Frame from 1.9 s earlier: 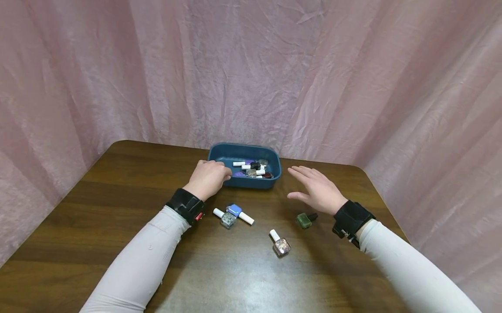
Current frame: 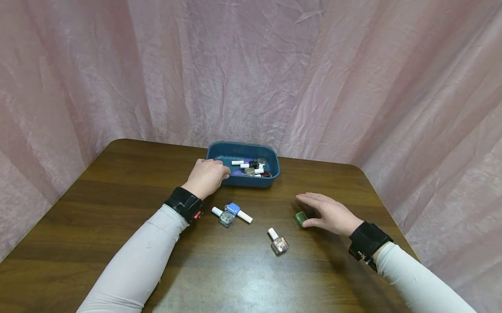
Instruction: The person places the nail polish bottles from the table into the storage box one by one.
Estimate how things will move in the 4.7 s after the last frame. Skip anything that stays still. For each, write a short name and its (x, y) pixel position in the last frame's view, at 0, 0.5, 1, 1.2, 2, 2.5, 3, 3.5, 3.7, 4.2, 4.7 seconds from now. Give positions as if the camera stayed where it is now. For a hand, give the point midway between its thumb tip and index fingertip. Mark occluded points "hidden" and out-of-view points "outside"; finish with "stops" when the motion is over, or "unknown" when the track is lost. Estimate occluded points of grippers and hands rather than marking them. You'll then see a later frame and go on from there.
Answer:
green nail polish bottle with black cap: (304, 217) (304, 217) (304, 217) (304, 217) (304, 218) (304, 218) (301, 210) (292, 198) (289, 193) (280, 180) (270, 170)
right hand: (297, 211) (297, 215) (296, 216) (296, 217) (296, 219) (296, 218) (293, 212) (284, 199) (280, 194) (272, 181) (263, 172)

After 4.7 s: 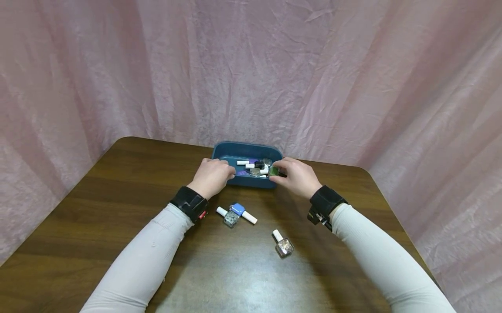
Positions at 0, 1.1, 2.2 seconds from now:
green nail polish bottle with black cap: (276, 171) (258, 167) hidden
right hand: (268, 173) (250, 170) (250, 171)

